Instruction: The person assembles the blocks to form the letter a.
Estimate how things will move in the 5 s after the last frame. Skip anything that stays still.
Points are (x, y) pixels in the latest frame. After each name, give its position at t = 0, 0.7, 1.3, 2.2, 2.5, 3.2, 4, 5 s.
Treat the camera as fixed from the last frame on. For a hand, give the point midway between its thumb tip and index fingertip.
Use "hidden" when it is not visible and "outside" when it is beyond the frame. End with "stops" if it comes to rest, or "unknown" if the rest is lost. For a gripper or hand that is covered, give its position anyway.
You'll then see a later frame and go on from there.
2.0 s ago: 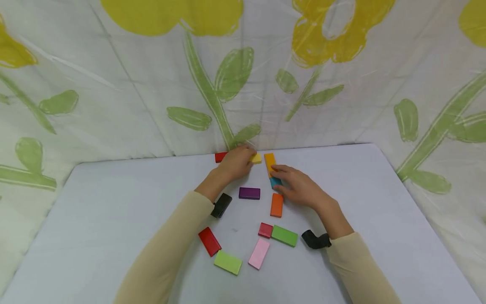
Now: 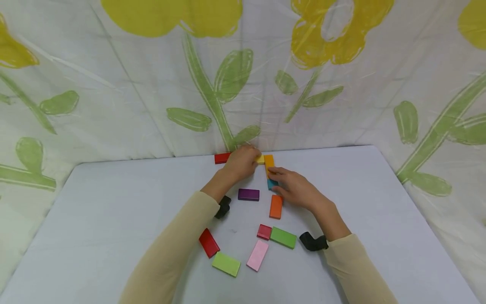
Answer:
red rectangular block: (222, 158) (223, 158) (224, 159) (226, 159) (226, 161) (232, 161) (235, 162) (236, 161)
left hand: (255, 161) (247, 157) (219, 157) (221, 161) (221, 162) (226, 161) (230, 162) (230, 161)

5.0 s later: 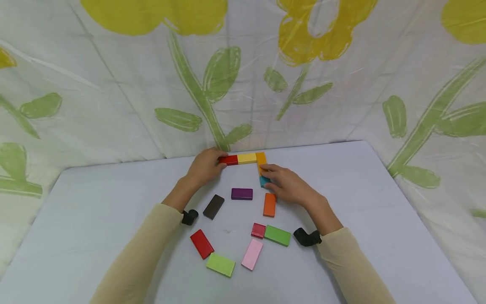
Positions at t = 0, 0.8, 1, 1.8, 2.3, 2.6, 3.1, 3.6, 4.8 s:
left hand: (223, 160) (223, 159) (221, 158) (228, 186) (238, 193) (243, 196) stops

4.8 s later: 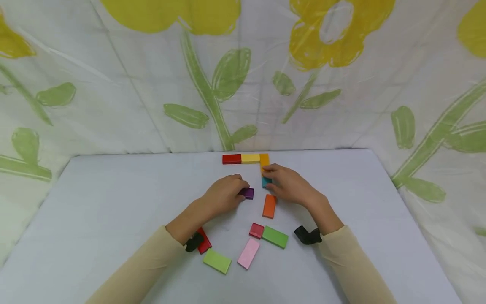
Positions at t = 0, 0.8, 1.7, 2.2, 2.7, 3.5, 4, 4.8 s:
purple block: (246, 193) (250, 184) stops
left hand: (244, 195) (247, 185) (251, 181) (253, 182) (253, 183) (234, 190) (216, 199) (212, 205)

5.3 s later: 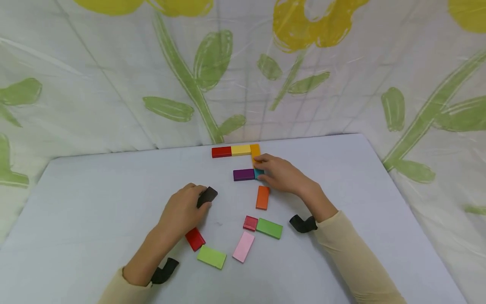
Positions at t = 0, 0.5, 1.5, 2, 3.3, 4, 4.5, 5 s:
dark brown block: (207, 197) (208, 195) (221, 182) stops
left hand: (204, 198) (205, 195) (218, 182) (222, 181) (223, 180) (212, 179) (199, 199) (189, 232)

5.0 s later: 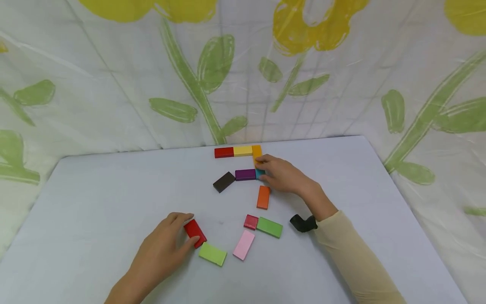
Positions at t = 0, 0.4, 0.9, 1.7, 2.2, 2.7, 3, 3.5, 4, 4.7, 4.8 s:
red rectangular block: (195, 233) (196, 233) (195, 231) (194, 230) (199, 223) (210, 213) (214, 205) stops
left hand: (191, 229) (192, 235) (192, 233) (193, 232) (198, 225) (209, 214) (212, 207) stops

